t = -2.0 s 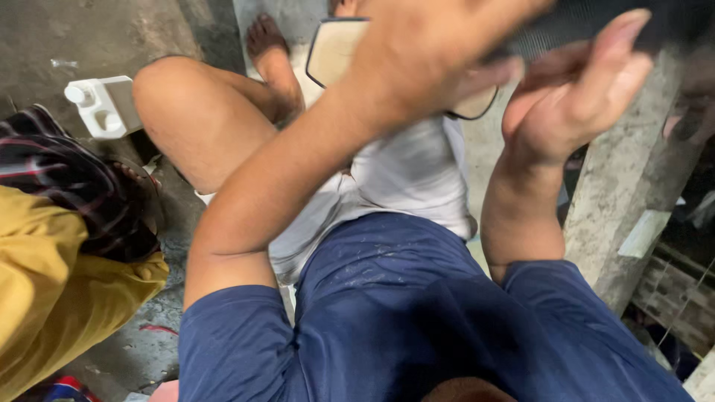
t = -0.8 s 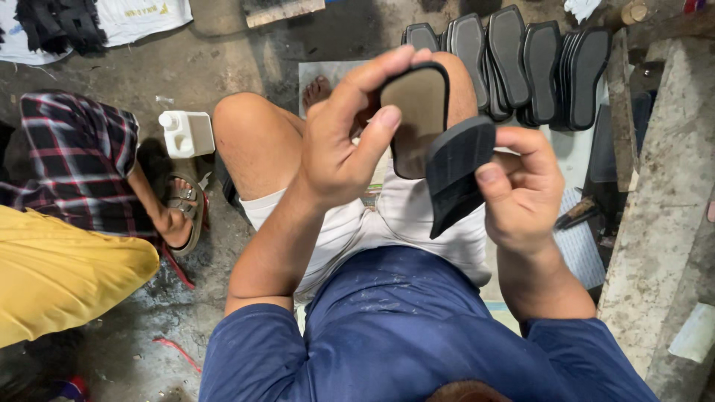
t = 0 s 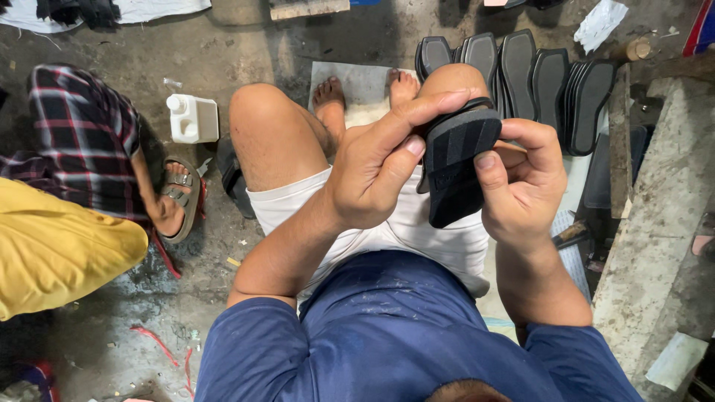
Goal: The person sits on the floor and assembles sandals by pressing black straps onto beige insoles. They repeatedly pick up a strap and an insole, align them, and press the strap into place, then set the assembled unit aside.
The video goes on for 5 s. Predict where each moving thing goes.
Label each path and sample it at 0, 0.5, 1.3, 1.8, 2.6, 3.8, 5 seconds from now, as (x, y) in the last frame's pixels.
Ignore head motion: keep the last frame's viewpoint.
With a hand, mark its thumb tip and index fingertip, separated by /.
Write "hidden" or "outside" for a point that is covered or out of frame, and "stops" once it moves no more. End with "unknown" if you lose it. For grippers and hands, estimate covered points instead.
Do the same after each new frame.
beige insole with grey top and black rim: (438, 117) (437, 119) (486, 103) (447, 135) (461, 141) (472, 88) hidden
black ribbed rubber outsole: (458, 163) (449, 167) (499, 135) (455, 174) (469, 166) (499, 140) (418, 108)
left hand: (412, 141)/(448, 102) (441, 152)/(429, 92) (396, 188)/(397, 125) (433, 218)/(438, 177) (455, 193)/(454, 127) (476, 132)/(472, 76) (451, 139)/(467, 108)
right hand: (485, 156)/(503, 136) (470, 168)/(499, 128) (558, 117)/(568, 102) unknown

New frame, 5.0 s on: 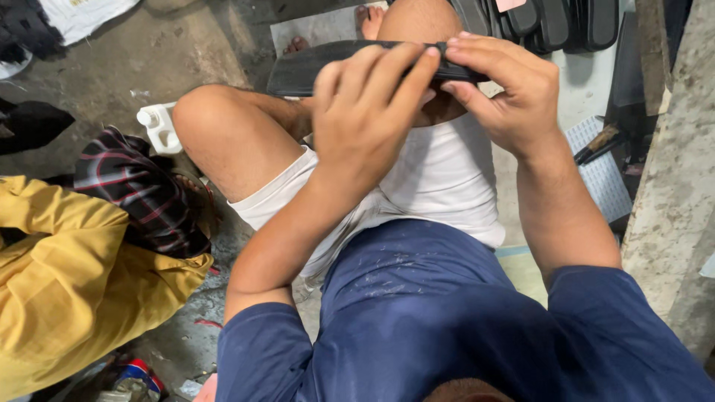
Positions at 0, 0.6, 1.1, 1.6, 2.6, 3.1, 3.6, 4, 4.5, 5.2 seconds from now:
black ribbed rubber outsole: (374, 65) (384, 57) (382, 56) (407, 73) (507, 115) (468, 94) (431, 94) (428, 83) stops
left hand: (418, 94)/(425, 51) (440, 81)/(437, 65) (436, 80)/(420, 72) (418, 85)/(404, 75) (475, 142)/(493, 105) (434, 181)/(423, 149) (403, 156)/(382, 130) (410, 138)/(400, 122) (415, 126)/(407, 108) (420, 118)/(414, 91)
right hand: (450, 86)/(458, 56) (460, 80)/(468, 58) (466, 89)/(468, 69) (479, 93)/(467, 75) (531, 181)/(535, 134) (444, 164)/(443, 137) (414, 136)/(419, 112) (422, 133)/(426, 121) (434, 119)/(436, 109) (439, 113)/(444, 102)

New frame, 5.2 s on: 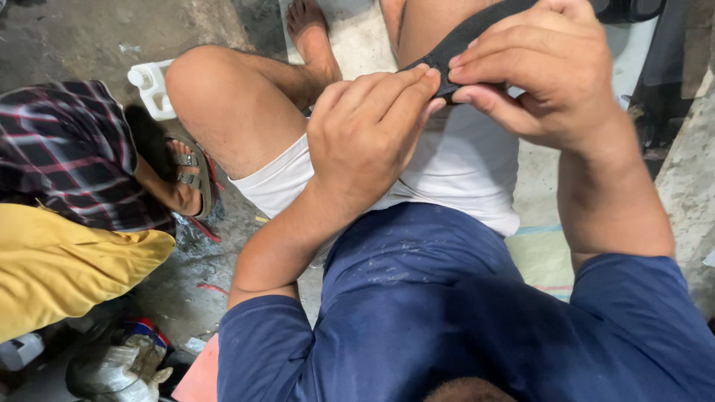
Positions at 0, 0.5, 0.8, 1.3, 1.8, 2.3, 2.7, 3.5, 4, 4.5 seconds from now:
black ribbed rubber outsole: (452, 50) (456, 52) (458, 50) (461, 47) (462, 44) (458, 56) (470, 70) (546, 100) (473, 83) (423, 85)
left hand: (438, 95)/(433, 63) (441, 95)/(440, 59) (445, 92)/(445, 68) (468, 84)/(464, 62) (466, 81)/(462, 57) (447, 96)/(439, 72) (441, 94)/(438, 68) (524, 196)/(534, 171) (464, 192)/(459, 167) (447, 198)/(426, 162)
right hand: (458, 87)/(466, 74) (474, 79)/(483, 62) (480, 77)/(491, 59) (496, 60)/(502, 50) (505, 59)/(513, 50) (515, 64)/(517, 48) (558, 64)/(551, 43) (576, 202)/(610, 161) (495, 190)/(508, 148) (454, 166)/(467, 131)

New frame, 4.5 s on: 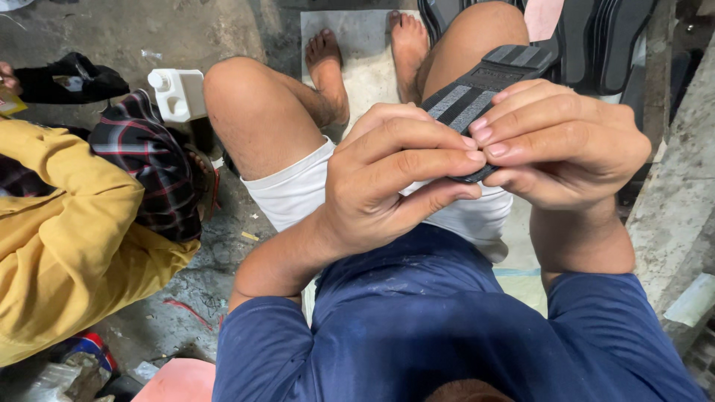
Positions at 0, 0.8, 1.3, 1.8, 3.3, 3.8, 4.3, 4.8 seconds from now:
black ribbed rubber outsole: (475, 98) (468, 82) (459, 84) (464, 81) (448, 87) (456, 81) (457, 78) (490, 109)
left hand: (480, 197)/(475, 157) (473, 183)/(468, 155) (468, 171)/(459, 138) (438, 145)/(425, 123) (417, 113)/(421, 86) (434, 109)/(437, 72) (456, 110)/(472, 72) (434, 128)/(441, 104)
right hand: (487, 172)/(500, 144) (473, 174)/(489, 143) (467, 157)/(478, 131) (438, 135)/(448, 113) (474, 100)/(487, 81) (472, 102)/(485, 81) (479, 111)/(491, 89) (551, 108)/(557, 88)

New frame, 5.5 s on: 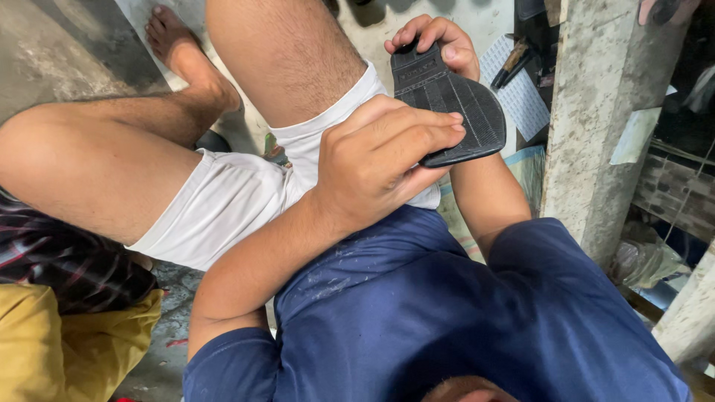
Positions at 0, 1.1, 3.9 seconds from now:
black ribbed rubber outsole: (438, 100) (324, 56) hidden
left hand: (454, 158)/(456, 133) (289, 52)/(269, 28) (311, 28)/outside
right hand: (447, 49)/(426, 48) (363, 43)/(384, 35) unknown

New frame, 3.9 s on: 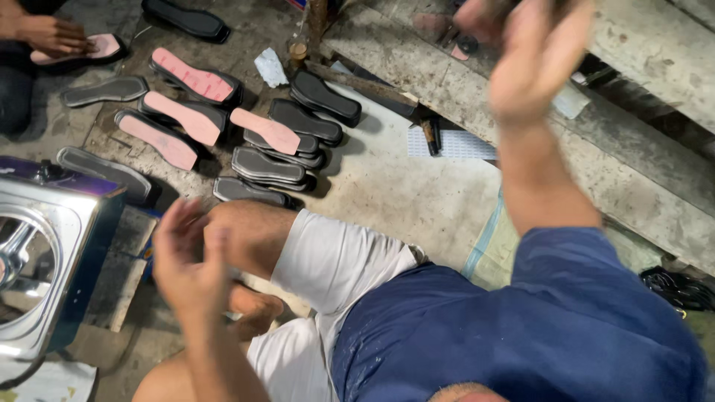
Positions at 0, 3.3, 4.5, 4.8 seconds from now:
beige insole with black rim: hidden (225, 218) (270, 222) (270, 222)
left hand: (223, 229)/(176, 202) (193, 255)/(176, 230) unknown

